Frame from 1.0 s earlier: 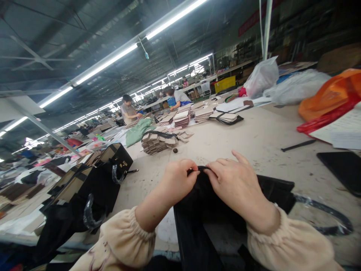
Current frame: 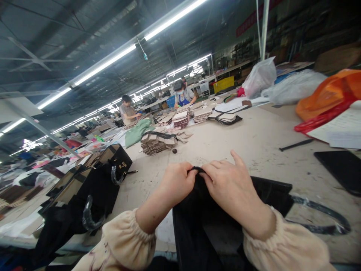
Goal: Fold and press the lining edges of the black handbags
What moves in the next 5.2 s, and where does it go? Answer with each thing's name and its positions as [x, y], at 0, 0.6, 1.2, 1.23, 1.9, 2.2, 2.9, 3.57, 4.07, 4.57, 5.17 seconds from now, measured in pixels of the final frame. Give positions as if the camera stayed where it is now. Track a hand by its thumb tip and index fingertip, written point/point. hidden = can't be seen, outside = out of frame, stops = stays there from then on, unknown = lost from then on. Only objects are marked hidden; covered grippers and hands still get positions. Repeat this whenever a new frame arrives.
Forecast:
black handbag with lining: [219, 218] [219, 220] [219, 220] [218, 220] [219, 220] [216, 223] [218, 224] [212, 231] [216, 227] [219, 218] [225, 227]
left hand: [195, 171]/[191, 180] [194, 172]/[189, 181] [190, 186]/[183, 193] [189, 186]/[182, 194] [188, 183]/[181, 194] [190, 195]/[184, 196] [192, 183]/[185, 192] [191, 180]/[184, 188] [190, 174]/[186, 184] [190, 173]/[186, 183] [193, 171]/[198, 171]
right hand: [205, 172]/[205, 176] [203, 174]/[202, 177] [204, 175]/[205, 181] [204, 175]/[205, 181] [202, 174]/[203, 180] [202, 175]/[203, 181] [203, 175]/[203, 182] [199, 180]/[200, 187] [209, 183]/[207, 182] [253, 194]/[253, 194] [264, 201]/[264, 200]

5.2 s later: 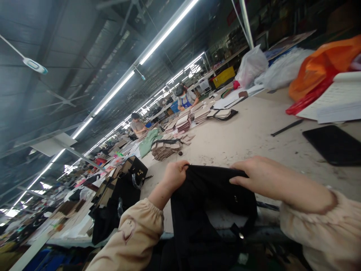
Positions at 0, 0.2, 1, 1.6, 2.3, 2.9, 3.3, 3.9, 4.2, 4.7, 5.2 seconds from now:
black handbag with lining: [210, 202] [210, 202] [214, 201] outside outside outside outside outside outside outside outside
left hand: [186, 167]/[191, 166] [186, 166]/[191, 165] [187, 188]/[186, 180] outside outside/[189, 248] outside/[218, 265] outside [196, 235]/[218, 253] [209, 255]/[221, 268] [212, 260]/[223, 268] outside
right hand: [233, 179]/[237, 178] [233, 176]/[236, 177] [234, 165]/[242, 167] [205, 160]/[221, 146] [178, 217]/[199, 188] [227, 191]/[238, 182] [244, 197]/[250, 192] [250, 197]/[251, 194] [247, 199]/[251, 198] [233, 227]/[215, 202] [217, 258]/[216, 255]

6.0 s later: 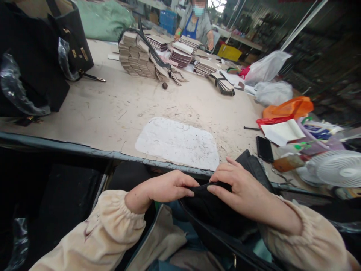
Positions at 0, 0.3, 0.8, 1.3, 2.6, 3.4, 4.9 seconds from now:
black handbag with lining: [227, 222] [228, 224] [232, 223] [224, 220] [229, 223] [226, 224] [231, 215]
left hand: [196, 196]/[205, 199] [194, 195]/[204, 194] [198, 196]/[197, 190] [195, 188]/[188, 193] [194, 188]/[189, 192] [204, 188]/[201, 193] [207, 188]/[193, 193]
right hand: [210, 187]/[211, 188] [213, 183]/[213, 189] [217, 182]/[217, 188] [209, 180]/[211, 185] [214, 187]/[211, 183] [209, 187]/[207, 190] [258, 174]/[252, 165]

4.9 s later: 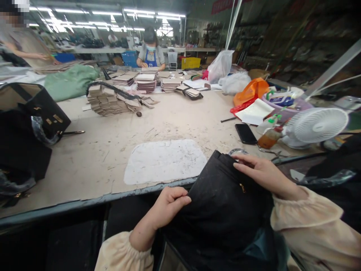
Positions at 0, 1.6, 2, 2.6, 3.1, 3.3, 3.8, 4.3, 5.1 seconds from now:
black handbag with lining: [223, 215] [221, 188] [184, 165] [184, 161] [199, 152] [199, 151] [197, 151] [196, 153] [202, 153]
left hand: [193, 197]/[183, 207] [177, 181]/[172, 192] [153, 133]/[156, 144] [169, 124]/[173, 132] [193, 116]/[191, 121] [196, 112]/[193, 117] [190, 116]/[186, 117] [191, 118]/[187, 116] [187, 133]/[174, 139]
right hand: [235, 164]/[231, 157] [244, 154]/[246, 148] [225, 147]/[228, 142] [211, 151]/[209, 147] [220, 143]/[215, 149] [220, 142]/[215, 146] stops

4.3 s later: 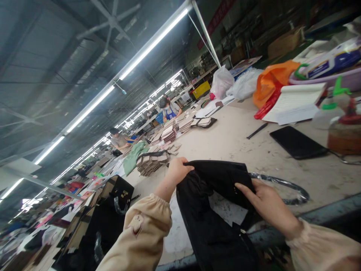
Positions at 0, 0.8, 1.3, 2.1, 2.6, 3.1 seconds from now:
black handbag with lining: [213, 209] [215, 213] [212, 218] [209, 220] [206, 223] [207, 218]
left hand: [194, 169]/[189, 169] [185, 197]/[173, 211] [180, 198]/[172, 213] [174, 195]/[168, 205] [177, 183]/[173, 189] [183, 176]/[177, 186]
right hand: [238, 184]/[238, 185] [238, 185]/[240, 188] [238, 185]/[240, 189] [237, 191]/[238, 192] [239, 202]/[232, 193] [237, 195]/[238, 193]

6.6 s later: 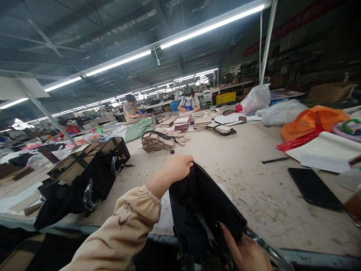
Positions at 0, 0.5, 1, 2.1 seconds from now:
left hand: [191, 164]/[192, 166] [192, 164]/[194, 165] [200, 173]/[201, 171] [205, 175]/[206, 177]
right hand: [231, 235]/[220, 224] [233, 237]/[215, 222] [246, 234]/[223, 217] [243, 228]/[224, 215]

